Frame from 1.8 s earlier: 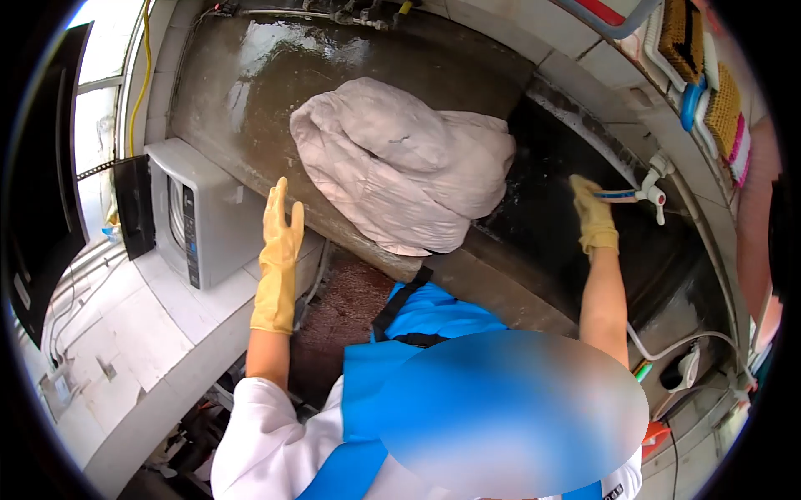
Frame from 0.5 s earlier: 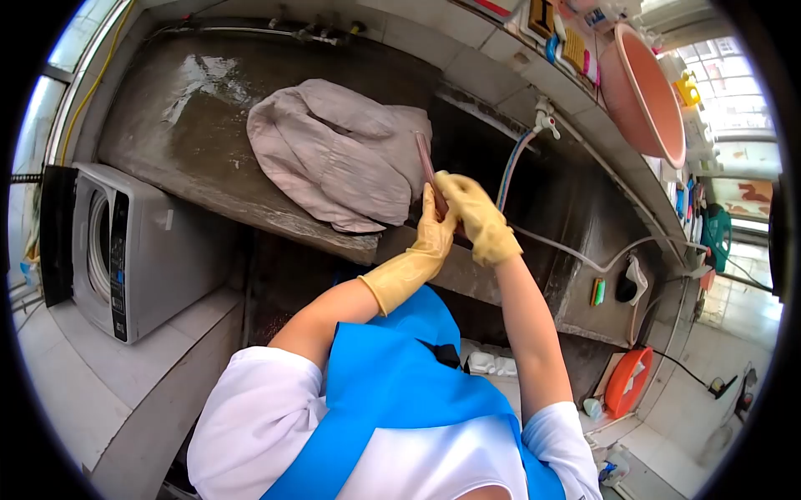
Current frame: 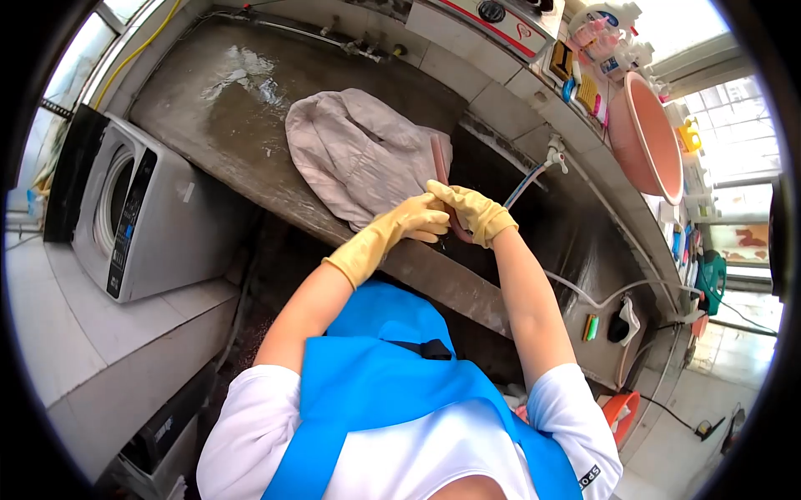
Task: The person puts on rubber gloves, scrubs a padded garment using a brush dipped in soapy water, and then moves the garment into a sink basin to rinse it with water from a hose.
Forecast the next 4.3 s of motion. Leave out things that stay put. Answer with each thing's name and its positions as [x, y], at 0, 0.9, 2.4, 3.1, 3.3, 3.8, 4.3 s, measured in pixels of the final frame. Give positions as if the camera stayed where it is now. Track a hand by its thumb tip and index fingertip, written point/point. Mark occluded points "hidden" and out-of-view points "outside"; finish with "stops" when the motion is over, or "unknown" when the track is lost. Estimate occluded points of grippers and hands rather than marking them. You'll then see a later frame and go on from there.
pale pink padded garment: [363, 152] [364, 162] [378, 168] [386, 166] [382, 169] [385, 169] [389, 169]
pink hose with blue stripe: [511, 203] [485, 216] [497, 240] [498, 226] [499, 228] [498, 244] [498, 234]
left hand: [445, 212]/[449, 207] [393, 152]/[404, 102] [437, 176]/[450, 145] [435, 168]/[430, 158] [433, 167]/[426, 159] [443, 167]/[445, 136] [435, 177]/[437, 161]
right hand: [438, 183]/[429, 199] [414, 209]/[419, 185] [442, 206]/[450, 225] [442, 194]/[442, 194] [443, 192]/[446, 201] [446, 206]/[452, 226] [440, 200]/[446, 210]

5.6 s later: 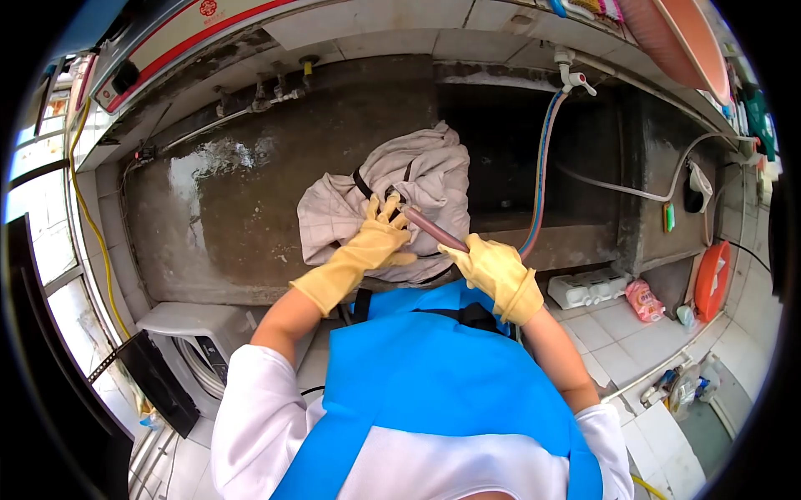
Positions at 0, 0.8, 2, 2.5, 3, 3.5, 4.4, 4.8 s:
pale pink padded garment: [390, 206] [398, 205] [400, 206] [392, 200] [392, 200] [392, 200] [392, 200] [394, 190]
pink hose with blue stripe: [538, 212] [541, 219] [538, 216] [532, 203] [499, 200] [506, 191] [522, 188] [550, 203]
left hand: [411, 260]/[399, 242] [422, 217]/[406, 173] [453, 148]/[440, 138] [427, 212]/[411, 193] [415, 189]/[415, 189] [415, 191]/[413, 188] [409, 217]/[392, 203] [361, 227]/[324, 225]
right hand: [460, 258]/[452, 247] [476, 238]/[497, 249] [479, 236]/[488, 234] [461, 252]/[474, 247] [590, 107]/[591, 117] [586, 83]/[578, 88] [446, 225]/[447, 204] [483, 242]/[489, 237]

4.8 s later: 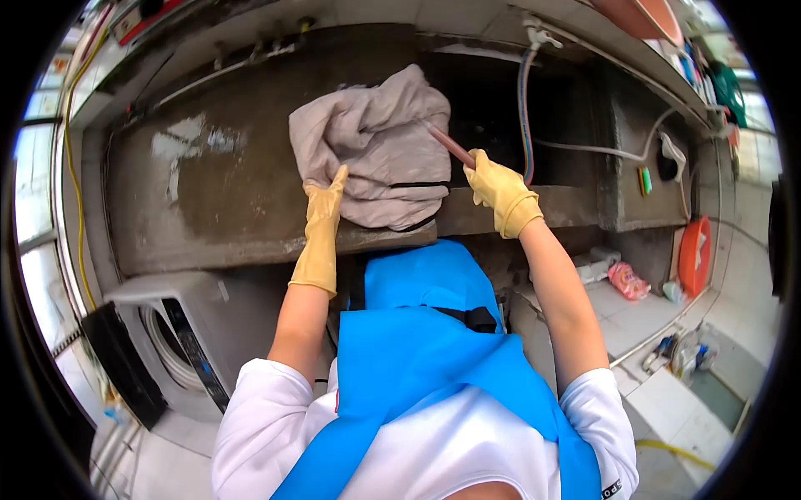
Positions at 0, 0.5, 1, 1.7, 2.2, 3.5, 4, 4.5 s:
pale pink padded garment: [376, 150] [446, 92] [478, 122] [481, 124] [481, 124] [482, 126] [459, 136] [508, 134]
pink hose with blue stripe: [528, 156] [554, 142] [559, 138] [560, 140] [549, 145] [494, 92] stops
left hand: [343, 175]/[306, 178] [504, 84]/[496, 76] [486, 153]/[476, 129] [454, 175]/[447, 164] [468, 181]/[460, 172] [527, 144]/[519, 108] [501, 143]/[490, 127] [519, 100]/[508, 97]
right hand: [468, 168]/[473, 169] [545, 168]/[544, 171] [555, 164]/[554, 170] [537, 164]/[537, 169] [508, 184]/[518, 182] [573, 170]/[578, 160] [571, 172]/[575, 165] [573, 176]/[575, 174]

